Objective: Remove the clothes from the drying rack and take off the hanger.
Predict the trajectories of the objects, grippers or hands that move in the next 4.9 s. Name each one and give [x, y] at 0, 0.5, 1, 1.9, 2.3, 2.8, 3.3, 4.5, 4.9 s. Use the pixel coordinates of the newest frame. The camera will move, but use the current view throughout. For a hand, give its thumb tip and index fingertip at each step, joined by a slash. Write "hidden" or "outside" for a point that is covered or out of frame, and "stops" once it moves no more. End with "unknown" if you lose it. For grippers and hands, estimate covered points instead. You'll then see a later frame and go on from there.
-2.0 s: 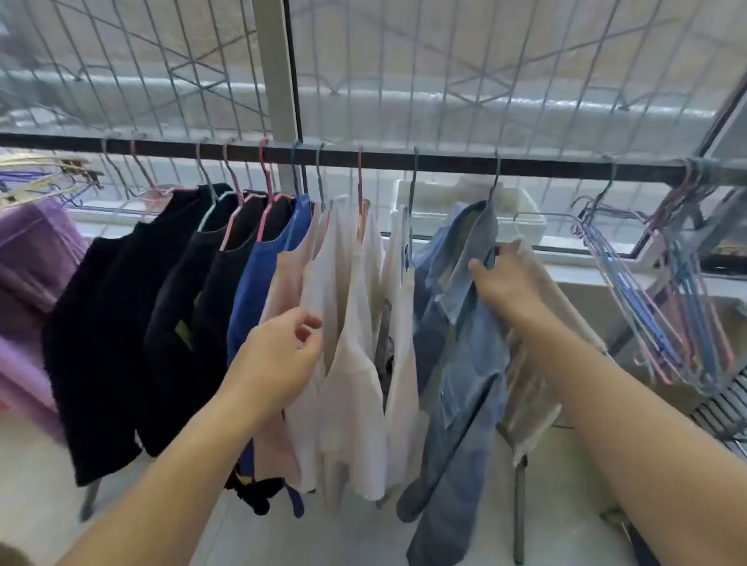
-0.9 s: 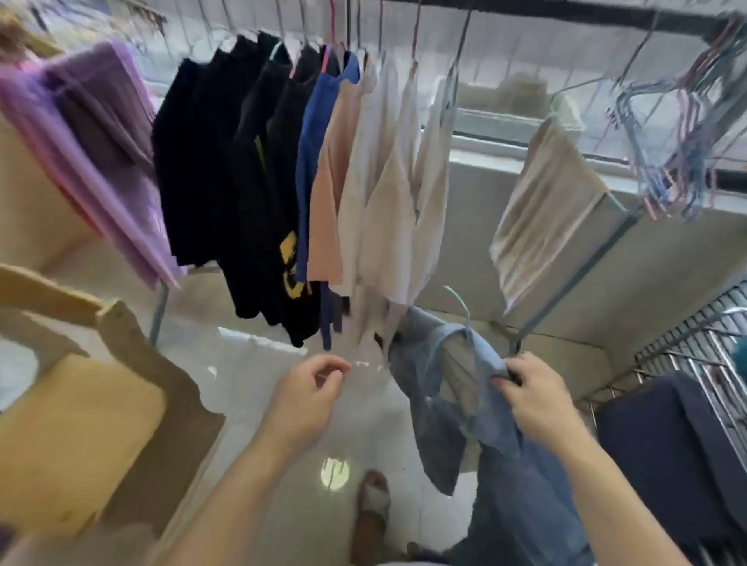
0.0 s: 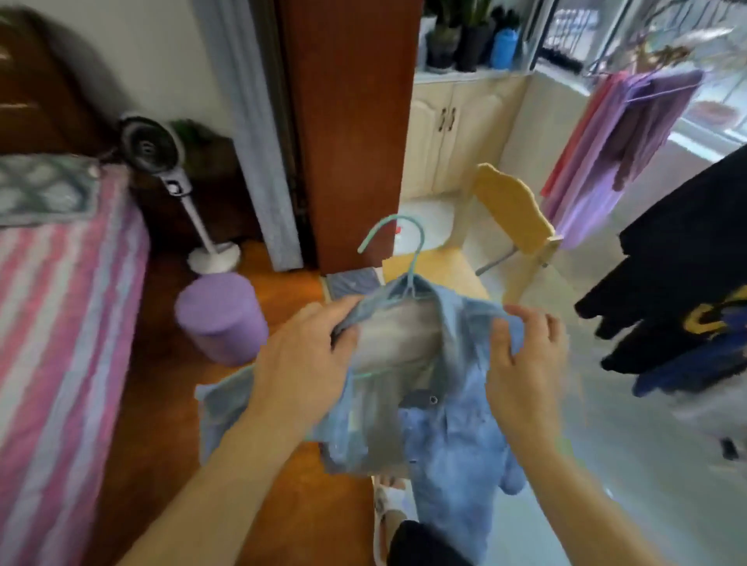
light blue denim shirt: [426, 408] [147, 378] [41, 362] outside outside outside outside outside outside
mint green hanger: [409, 298] [160, 198] outside outside outside outside outside outside outside
left hand: [357, 321]/[362, 288] [89, 211]/[97, 184] outside outside outside outside outside outside outside
right hand: [497, 322]/[499, 308] [198, 253]/[249, 213] [84, 186]/[57, 177] outside outside outside outside outside outside

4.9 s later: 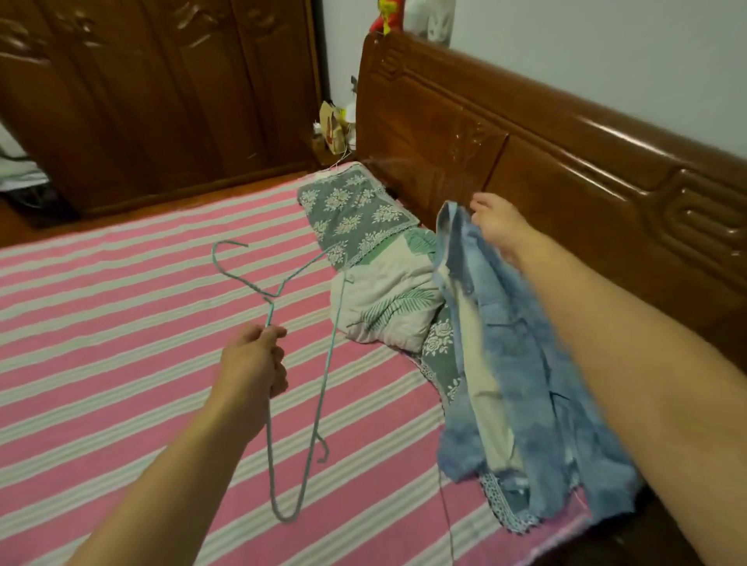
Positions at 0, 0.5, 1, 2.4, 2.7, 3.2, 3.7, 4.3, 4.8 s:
mint green hanger: [298, 344] [271, 488] outside hidden hidden hidden hidden hidden hidden
left hand: [271, 334]/[286, 335] [272, 510]/[273, 493] outside unknown
right hand: [473, 218]/[470, 203] outside/[266, 555] outside unknown

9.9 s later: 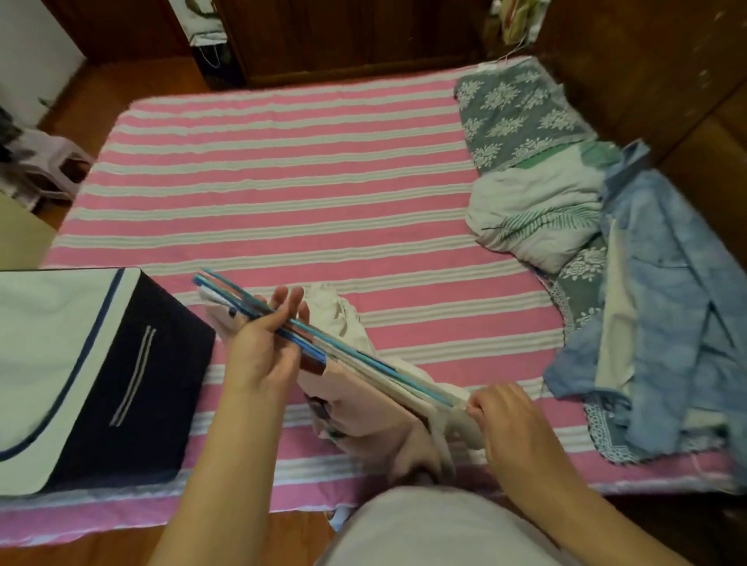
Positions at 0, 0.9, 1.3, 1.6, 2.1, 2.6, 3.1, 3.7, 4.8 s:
white T-shirt with black graphic: [397, 379] [369, 409] [406, 380] [470, 360] outside outside [714, 276] stops
white long-sleeve top with lettering: hidden [269, 471] [291, 435] [348, 344] hidden hidden hidden [423, 348] [521, 394]
pink T-shirt: [368, 420] outside [177, 558] [292, 486] [474, 356] [568, 362] [547, 381] [502, 454] [502, 418]
bunch of blue and pink hangers: [286, 327] [244, 385] [234, 388] [313, 312] [467, 220] [521, 238] [457, 286] [403, 354] [415, 321]
left hand: [296, 308]/[279, 293] [258, 413]/[259, 396] [247, 420]/[250, 406] [328, 319]/[330, 305] [478, 222]/[485, 214] [529, 231]/[537, 223] [465, 267]/[473, 266] [414, 351]/[415, 342] [415, 310]/[420, 306]
right hand: [478, 426]/[472, 423] [317, 360]/[319, 317] [482, 329]/[476, 319] [602, 262]/[589, 268] unknown

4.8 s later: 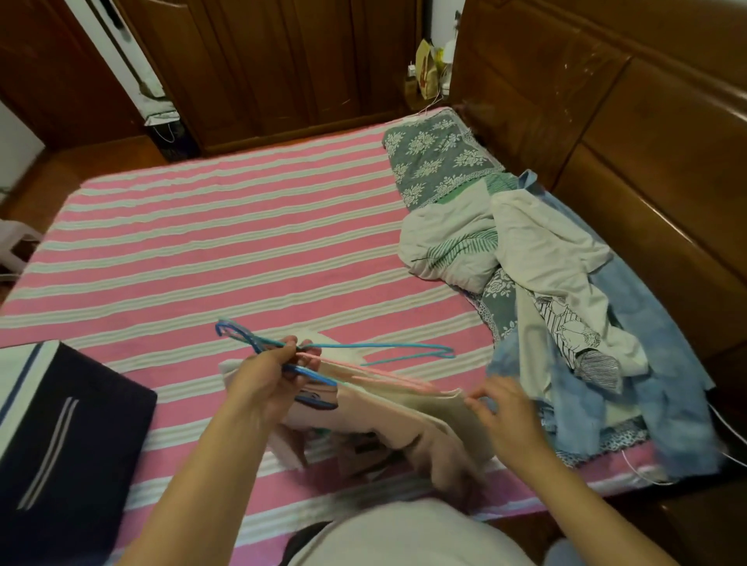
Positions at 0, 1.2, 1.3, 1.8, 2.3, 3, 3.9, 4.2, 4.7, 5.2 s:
white long-sleeve top with lettering: [449, 414] [380, 428] [382, 427] [459, 307] [662, 236] [575, 286] stops
plain white top: hidden [215, 458] [228, 450] hidden hidden hidden [353, 356] [404, 376] [326, 397] [268, 448]
pink T-shirt: [385, 438] hidden hidden [309, 424] [412, 358] [432, 390] [361, 408] [362, 410] [291, 475] [192, 482]
bunch of blue and pink hangers: [298, 356] [160, 488] [175, 463] [290, 331] [370, 256] [364, 328] [300, 335] [287, 340] [261, 341] [250, 381]
left hand: [297, 345]/[300, 341] [174, 504]/[172, 489] [187, 476]/[183, 464] [291, 326]/[284, 313] [381, 249]/[366, 240] [373, 329]/[369, 314] [306, 328]/[292, 312] [285, 333]/[273, 324] [266, 354]/[260, 340] [267, 392]/[244, 392]
right hand: [465, 401]/[467, 405] [378, 356]/[369, 363] [396, 366]/[393, 374] [581, 158]/[542, 146] outside [466, 290]/[458, 293] [399, 368]/[394, 365] [460, 364]/[453, 362] [404, 399]/[392, 386] [281, 366]/[281, 362]

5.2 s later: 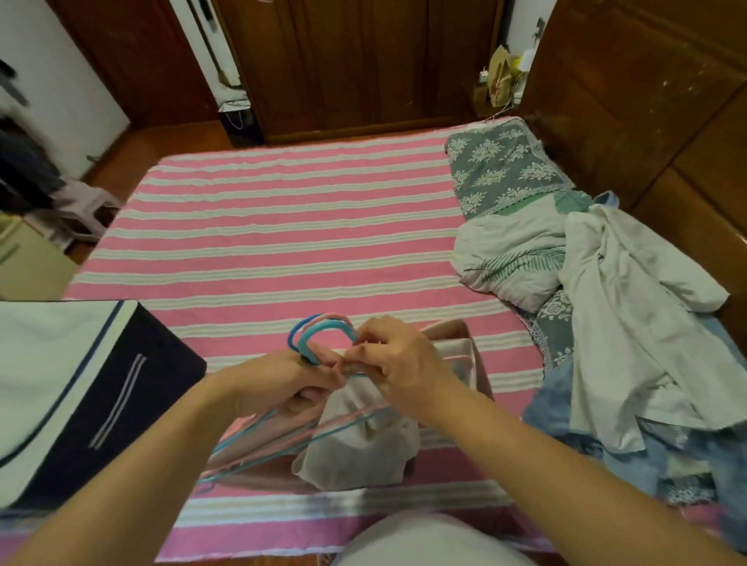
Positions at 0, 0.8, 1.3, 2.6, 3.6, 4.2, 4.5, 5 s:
plain white top: [362, 438] [398, 430] [474, 406] [740, 297] [657, 329] stops
pink T-shirt: [268, 455] [298, 452] [347, 401] [548, 365] [424, 389] [401, 409] [394, 413] [382, 408]
bunch of blue and pink hangers: [327, 368] [344, 361] [313, 330] [478, 268] [395, 256] [356, 279] [331, 356] [243, 413]
left hand: [341, 381]/[321, 378] [352, 355]/[358, 360] [321, 334]/[314, 355] [485, 242]/[481, 243] [403, 240]/[407, 239] [353, 271]/[355, 256] [314, 382]/[320, 384] [246, 430]/[231, 443]
right hand: [353, 357]/[352, 354] [431, 359]/[426, 359] [579, 333]/[571, 336] [736, 144]/[724, 128] [503, 276]/[505, 269] [476, 411]/[472, 409] [510, 374]/[504, 377] [408, 360]/[397, 361]

